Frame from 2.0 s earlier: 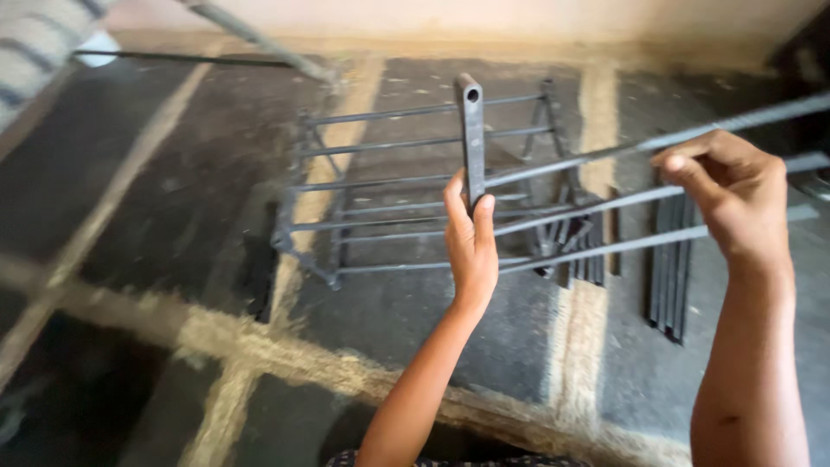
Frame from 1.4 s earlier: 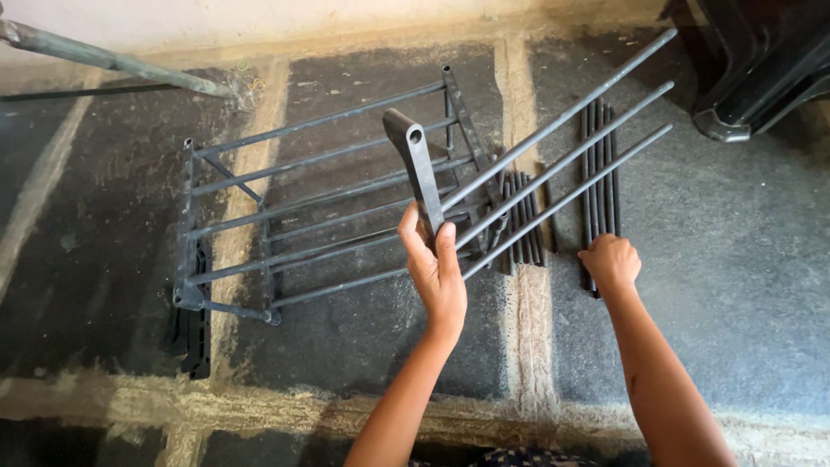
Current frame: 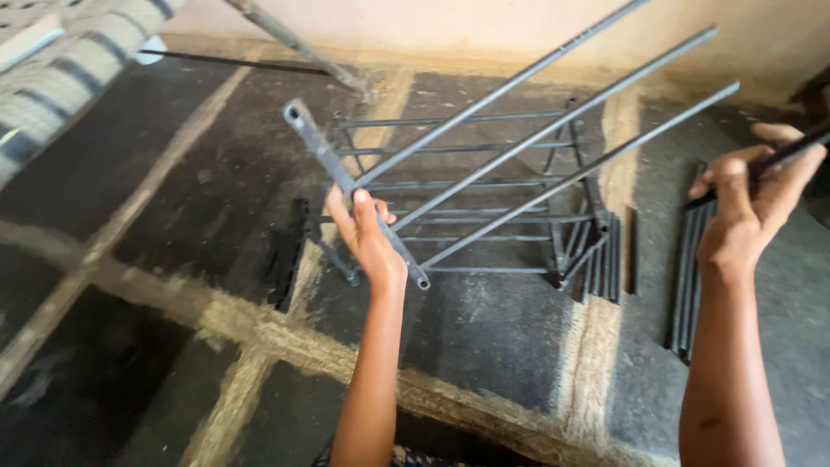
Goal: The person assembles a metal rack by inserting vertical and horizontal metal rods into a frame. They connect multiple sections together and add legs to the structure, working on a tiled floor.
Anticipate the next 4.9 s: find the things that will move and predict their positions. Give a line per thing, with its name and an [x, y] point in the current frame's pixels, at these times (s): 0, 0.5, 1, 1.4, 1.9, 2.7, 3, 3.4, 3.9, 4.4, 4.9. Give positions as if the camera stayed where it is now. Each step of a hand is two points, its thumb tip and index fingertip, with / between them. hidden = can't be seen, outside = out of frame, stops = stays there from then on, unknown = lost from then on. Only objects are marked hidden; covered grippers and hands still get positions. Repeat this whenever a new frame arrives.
rack shelf section (side bracket with rods): [519, 147] [524, 198] [511, 213] [507, 213] [514, 214] [503, 221] [504, 239] [515, 242] [522, 202] [501, 181] [478, 161]
long dark metal rod: [798, 149] [620, 157] [554, 143] [545, 143] [547, 119] [525, 136] [527, 160] [534, 169] [542, 117] [507, 78] [479, 90]
left hand: [359, 195]/[352, 180] [322, 182]/[331, 165] [336, 196]/[321, 156] [329, 196]/[309, 156] [345, 199]/[323, 160] [289, 164]/[337, 185] [291, 161]/[338, 191] [322, 169]/[361, 193] [369, 235]/[371, 224] [353, 229]/[358, 223] [332, 216]/[339, 221]
right hand: [737, 169]/[763, 140] [524, 166]/[517, 132] [450, 142]/[426, 142] [445, 151]/[441, 155] [451, 146]/[473, 144] [398, 174]/[404, 150] [376, 179]/[421, 178] [380, 169]/[422, 189] [408, 113]/[441, 128] [402, 170]/[416, 153] [410, 255]/[404, 236]

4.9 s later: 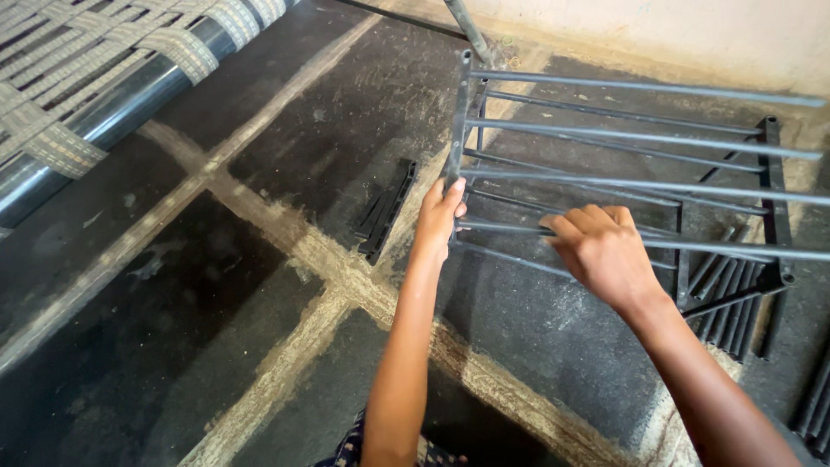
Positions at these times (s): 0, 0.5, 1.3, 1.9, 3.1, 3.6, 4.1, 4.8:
rack shelf section (side bracket with rods): [616, 165] [618, 163] [603, 172] [603, 172] [603, 172] [598, 171] [589, 172] [584, 168]
long dark metal rod: [642, 87] [631, 117] [610, 112] stops
black plastic side bracket with holes: [393, 213] [393, 213] [383, 211] [399, 216] [669, 90] outside outside outside
left hand: [462, 182]/[466, 190] [463, 150]/[453, 143] [389, 245]/[384, 236] [408, 250]/[396, 239] [649, 161]/[670, 149] [734, 216]/[730, 194] [737, 234]/[779, 222] [751, 243]/[783, 220]
right hand: [547, 243]/[547, 222] [539, 206]/[538, 189] [442, 272]/[423, 259] [466, 269]/[460, 258] [701, 216]/[677, 203] [822, 246]/[819, 230] outside outside

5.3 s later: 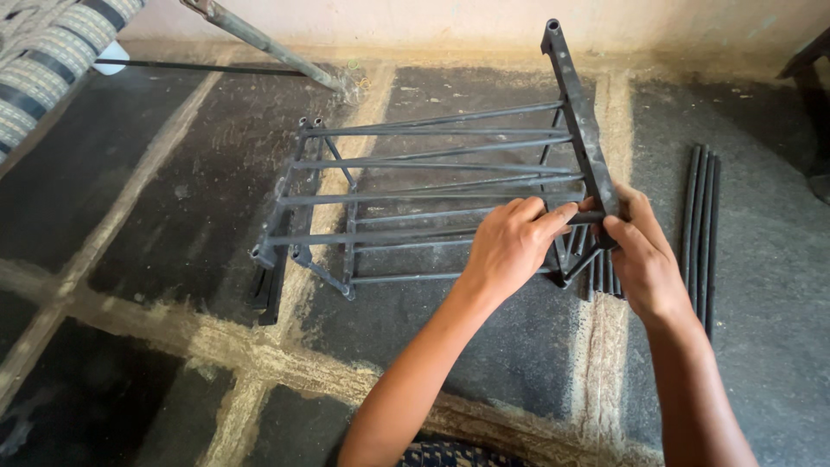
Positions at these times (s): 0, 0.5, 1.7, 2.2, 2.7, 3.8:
rack shelf section (side bracket with rods): [428, 179] [419, 192] [428, 215] [433, 221] [432, 208] [421, 215]
long dark metal rod: [434, 131] [428, 177] [427, 156] [425, 166] [420, 143] [405, 155]
black plastic side bracket with holes: [581, 130] [589, 138] [591, 157] [603, 162] [618, 151] [591, 166]
left hand: [563, 231]/[572, 208] [565, 239]/[572, 219] [577, 262]/[591, 246] [550, 226]/[548, 221] [538, 217]/[553, 205] [520, 219]/[544, 200]
right hand: [611, 220]/[599, 181] [597, 249]/[590, 198] [609, 204]/[592, 208] [618, 216]/[596, 207] [635, 213]/[608, 220] [585, 205]/[579, 199]

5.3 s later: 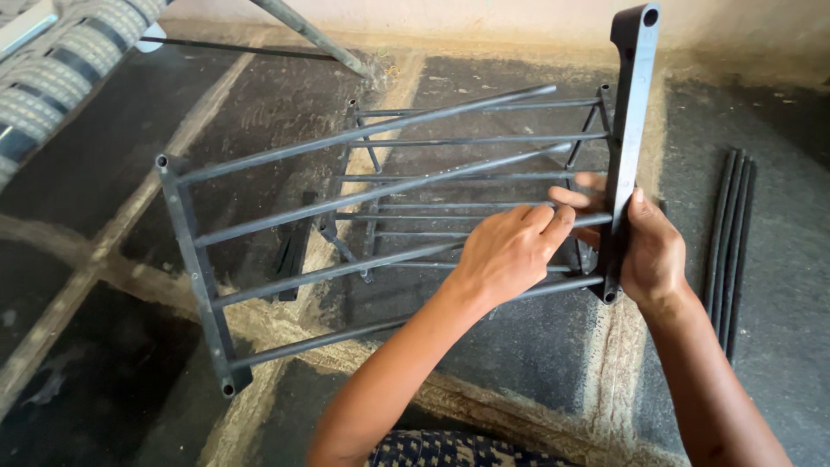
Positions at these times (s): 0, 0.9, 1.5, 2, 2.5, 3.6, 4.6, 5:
rack shelf section (side bracket with rods): [396, 223] [331, 214] [342, 246] [341, 234] [390, 219] [392, 255] [407, 259] [410, 259]
long dark metal rod: [370, 131] [303, 112] [315, 175] [331, 155] [388, 115] [374, 156] [387, 166] [396, 167]
black plastic side bracket with holes: [626, 156] [596, 147] [578, 150] [569, 162] [627, 168] [608, 162] [602, 175] [618, 177]
left hand: [540, 238]/[564, 207] [528, 215]/[537, 193] [546, 231]/[514, 244] [541, 230]/[521, 227] [554, 228]/[548, 222] [509, 185]/[549, 138] [516, 195]/[550, 152] [530, 193]/[566, 151]
right hand: [640, 186]/[582, 177] [616, 182]/[549, 195] [586, 201]/[553, 210] [584, 197]/[544, 223] [630, 195]/[601, 180] [625, 179]/[592, 167] [594, 162]/[582, 150] [615, 165]/[600, 152]

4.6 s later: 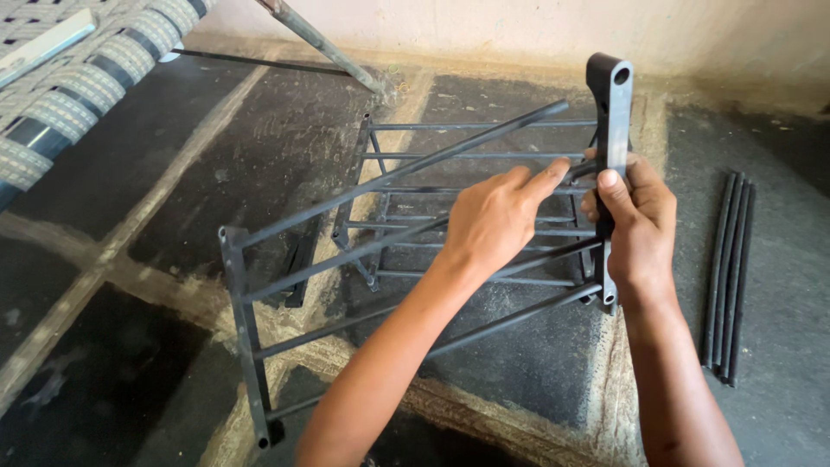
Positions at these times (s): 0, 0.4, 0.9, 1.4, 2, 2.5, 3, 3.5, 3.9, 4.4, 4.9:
rack shelf section (side bracket with rods): [421, 259] [424, 260] [422, 251] [412, 256] [412, 262] [403, 274] [395, 271] [368, 253] [364, 240] [440, 210] [429, 212]
long dark metal rod: [405, 170] [413, 171] [416, 162] [399, 164] [398, 171] [383, 174] [372, 168] [335, 149] [337, 122] [426, 143] [415, 144]
black plastic side bracket with holes: [611, 182] [625, 184] [632, 187] [609, 192] [608, 209] [607, 205] [607, 204] [598, 194] [603, 194] [627, 183] [625, 174]
left hand: [528, 201]/[561, 160] [540, 199]/[576, 160] [545, 194]/[582, 164] [524, 212]/[566, 176] [524, 218]/[574, 182] [529, 223]/[565, 184] [532, 216]/[563, 179] [565, 210]/[573, 160] [581, 220]/[584, 163] [553, 148]/[596, 121] [549, 121]/[597, 91]
right hand: [603, 169]/[592, 158] [623, 173]/[609, 160] [634, 173]/[625, 169] [625, 171]/[602, 171] [627, 175]/[592, 171] [631, 172]/[588, 168] [634, 165]/[589, 168] [634, 149]/[575, 181] [640, 157]/[587, 177] [657, 166]/[619, 159] [644, 125]/[616, 130]

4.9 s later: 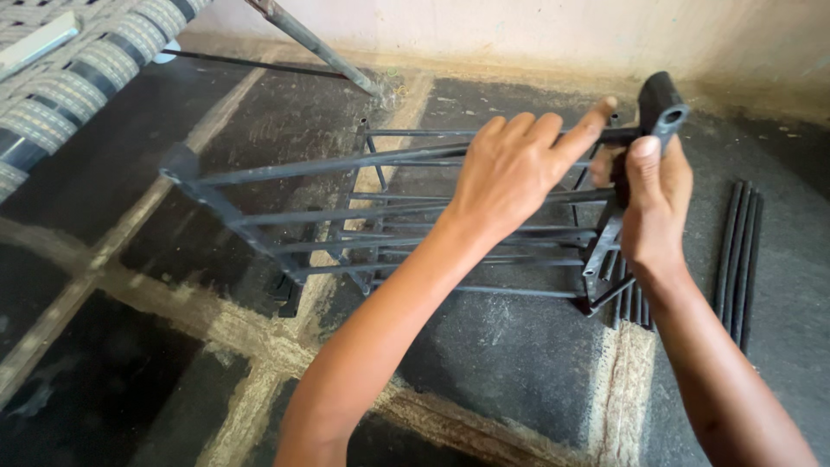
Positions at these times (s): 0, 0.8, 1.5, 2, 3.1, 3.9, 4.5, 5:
rack shelf section (side bracket with rods): [428, 223] [448, 223] [419, 249] [418, 247] [391, 282] [533, 216] [527, 187] [507, 183]
long dark metal rod: [415, 154] [429, 127] [392, 154] [399, 157] [358, 197] [545, 103] [544, 72] [534, 87]
black plastic side bracket with holes: [629, 188] [681, 179] [641, 199] [638, 193] [600, 224] [747, 220] [757, 178] [728, 166]
left hand: [551, 133]/[600, 103] [576, 106]/[658, 82] [552, 123]/[612, 102] [557, 131]/[612, 104] [555, 156]/[585, 122] [229, 113]/[317, 105] [255, 102]/[269, 84] [300, 97]/[256, 64]
right hand: [649, 140]/[619, 143] [731, 116]/[696, 114] [672, 116]/[654, 126] [676, 119]/[659, 94] [605, 148]/[612, 104] [755, 88]/[763, 52] [766, 82]/[775, 54] [765, 89]/[755, 94]

